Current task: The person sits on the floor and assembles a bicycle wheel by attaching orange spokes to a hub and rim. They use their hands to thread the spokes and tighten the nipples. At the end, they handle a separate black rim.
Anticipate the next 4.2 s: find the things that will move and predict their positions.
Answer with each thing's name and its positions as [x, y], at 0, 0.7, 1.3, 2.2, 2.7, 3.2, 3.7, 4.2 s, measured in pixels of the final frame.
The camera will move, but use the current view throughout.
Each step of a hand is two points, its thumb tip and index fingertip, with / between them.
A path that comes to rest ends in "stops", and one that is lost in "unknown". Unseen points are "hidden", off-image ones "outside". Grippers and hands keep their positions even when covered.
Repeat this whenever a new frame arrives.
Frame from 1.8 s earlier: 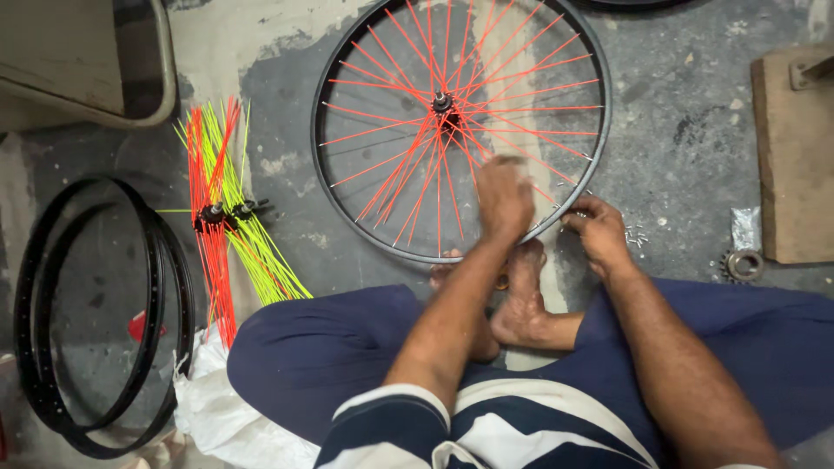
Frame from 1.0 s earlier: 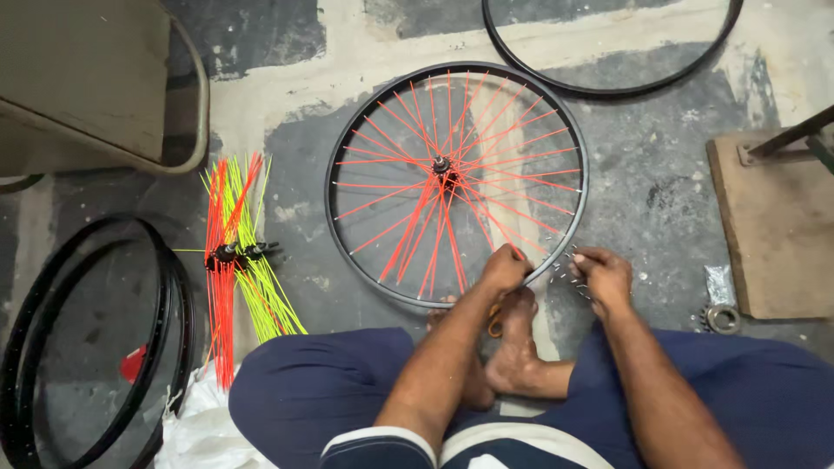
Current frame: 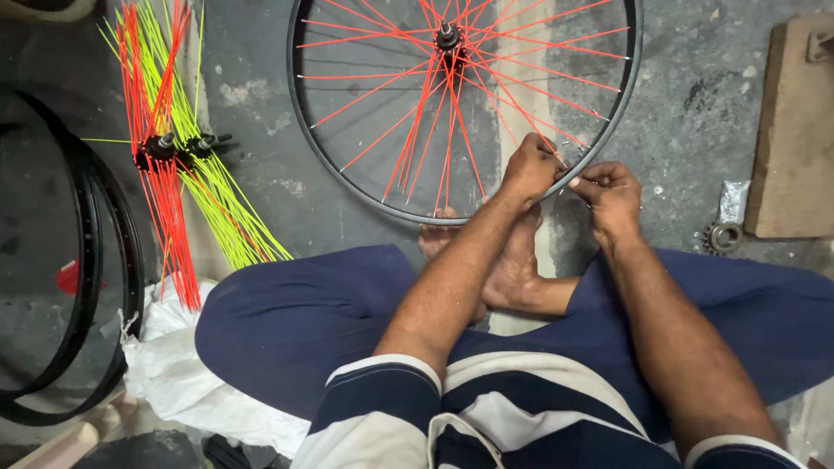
bicycle wheel with orange spokes: [463, 63] [468, 61] [470, 62] [474, 81] [473, 84] [465, 89] [456, 84] [455, 100]
left hand: [556, 158]/[549, 149] [562, 158]/[553, 151] [566, 171]/[559, 167] [576, 186]/[570, 182] [576, 186]/[570, 180] [569, 180]/[565, 177] [570, 181]/[573, 167] [568, 188]/[575, 173]
right hand: [573, 181]/[589, 175] [573, 181]/[588, 175] [575, 185]/[580, 177] [575, 198]/[581, 185] [574, 197]/[578, 186] [584, 193]/[587, 183] [571, 197]/[576, 186] [569, 203]/[574, 193]

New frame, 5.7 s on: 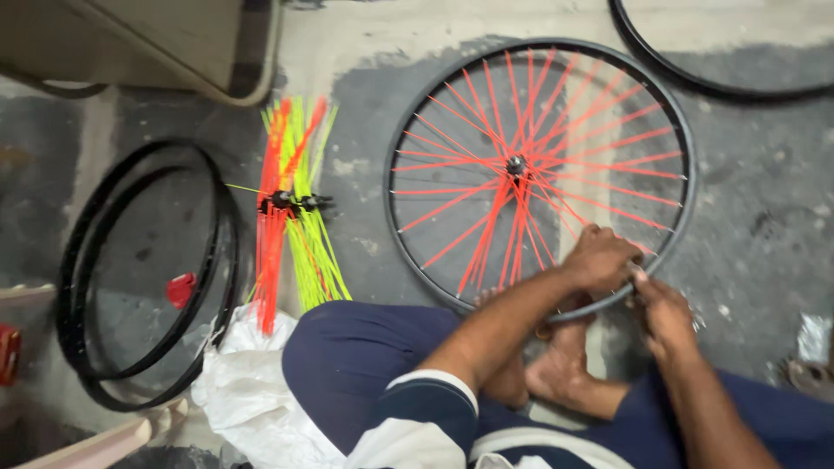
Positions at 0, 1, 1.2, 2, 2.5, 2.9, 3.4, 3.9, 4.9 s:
bicycle wheel with orange spokes: [541, 180] [561, 180] [561, 179] [556, 183] [550, 182] [551, 177] [555, 175] [496, 146] [542, 164]
left hand: [634, 273]/[636, 265] [429, 98]/[417, 97] [430, 103]/[415, 103] [416, 120]/[416, 120] [412, 134]/[408, 134] [407, 154]/[400, 151] [409, 152]/[403, 135] [520, 122]/[525, 113] [638, 233]/[632, 232]
right hand: [641, 275]/[631, 274] [656, 265]/[648, 275] [655, 269]/[656, 278] [670, 264]/[654, 278] [667, 271]/[652, 278] [665, 260]/[649, 269] [665, 257]/[650, 267] [621, 235]/[619, 225] [628, 267]/[626, 253]

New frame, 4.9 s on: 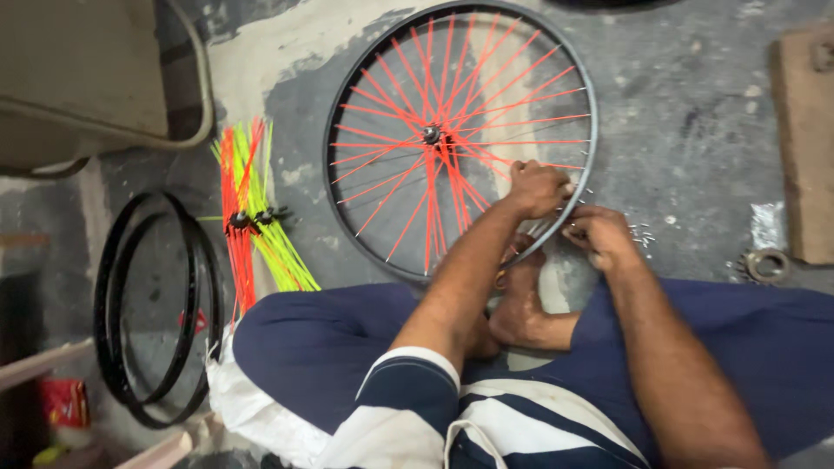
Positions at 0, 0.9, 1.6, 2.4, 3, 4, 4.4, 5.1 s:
left hand: [568, 192]/[565, 192] [573, 187]/[569, 184] [449, 174]/[441, 171] [455, 193]/[450, 183] [447, 228]/[444, 218] [462, 195]/[454, 178] [513, 224]/[501, 212] [540, 215]/[517, 208]
right hand: [572, 228]/[568, 215] [579, 215]/[575, 209] [574, 208]/[566, 206] [575, 212]/[567, 208] stops

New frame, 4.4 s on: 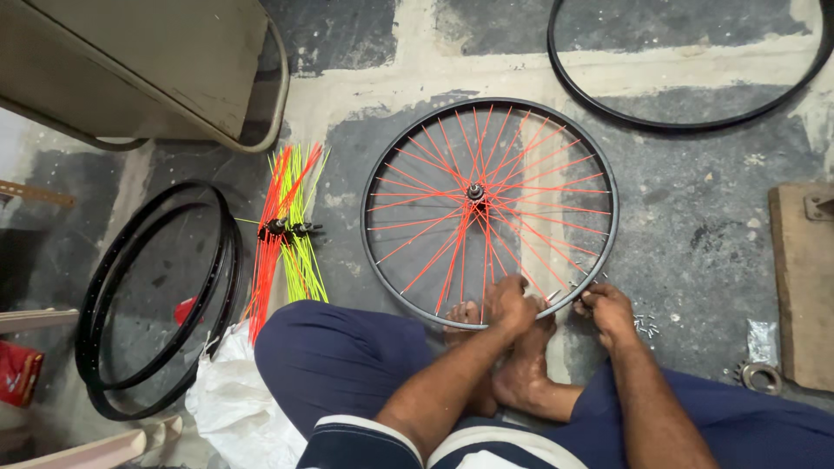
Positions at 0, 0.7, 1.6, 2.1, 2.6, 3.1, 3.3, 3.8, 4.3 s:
bicycle wheel with orange spokes: [489, 212] [492, 205] [502, 192] [503, 190] [503, 189] [501, 192] [502, 191] [500, 205] [500, 206]
left hand: [530, 292]/[519, 279] [556, 289]/[535, 279] [581, 276]/[565, 268] [578, 274]/[564, 267] [577, 275]/[564, 268] [576, 276]/[564, 272] [570, 278]/[562, 270] [574, 295]/[575, 290] [575, 296]/[575, 292]

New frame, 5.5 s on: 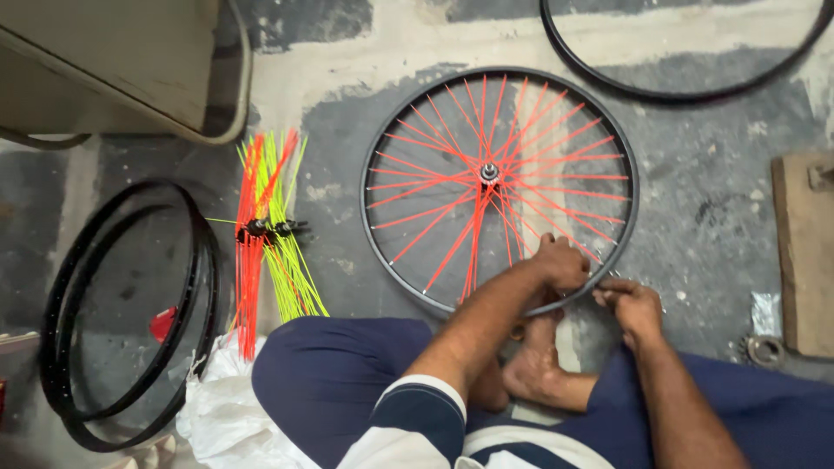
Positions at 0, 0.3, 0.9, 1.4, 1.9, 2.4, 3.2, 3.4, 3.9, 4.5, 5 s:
bicycle wheel with orange spokes: [499, 191] [500, 187] [503, 180] [503, 178] [504, 182] [514, 180] [525, 174] [528, 169] [520, 164] stops
left hand: [585, 286]/[582, 277] [585, 280]/[582, 276] [586, 280]/[583, 275] [585, 282]/[584, 274] [586, 281]/[585, 273] [578, 255]/[574, 239] [572, 278]/[557, 273] [591, 267]/[578, 262] [587, 260]/[575, 252] stops
right hand: [606, 295]/[602, 285] [601, 289]/[607, 287] [595, 288]/[592, 282] [594, 289]/[592, 283] [595, 290]/[594, 285] [598, 288]/[597, 284] [622, 267]/[621, 261] [626, 275]/[629, 273] [596, 280]/[598, 276] [593, 279]/[597, 277] [589, 282]/[593, 277]

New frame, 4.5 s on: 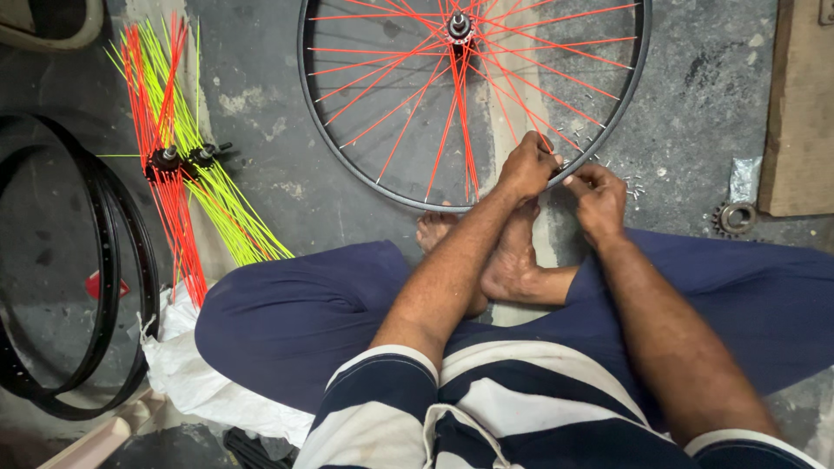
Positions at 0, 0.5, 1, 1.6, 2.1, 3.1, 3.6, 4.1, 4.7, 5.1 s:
bicycle wheel with orange spokes: [473, 43] [475, 42] [476, 46] [476, 43] [480, 45] [479, 53] [478, 54] [476, 51] [483, 48] [468, 66]
left hand: [560, 158]/[546, 150] [558, 159]/[545, 150] [561, 171]/[542, 156] [561, 168]/[539, 150] [560, 172]/[540, 151] [560, 174]/[544, 154] [561, 173]/[543, 154] [474, 112]/[462, 101] [475, 110]/[470, 103] [475, 127]/[466, 113]
right hand: [565, 180]/[570, 177] [561, 185]/[566, 177] [562, 188]/[567, 180] [559, 186]/[564, 176] [557, 193]/[564, 182] [555, 197]/[562, 184] [557, 197]/[562, 185] [574, 179]/[564, 179] [546, 184]/[548, 187] [557, 187]/[558, 187]

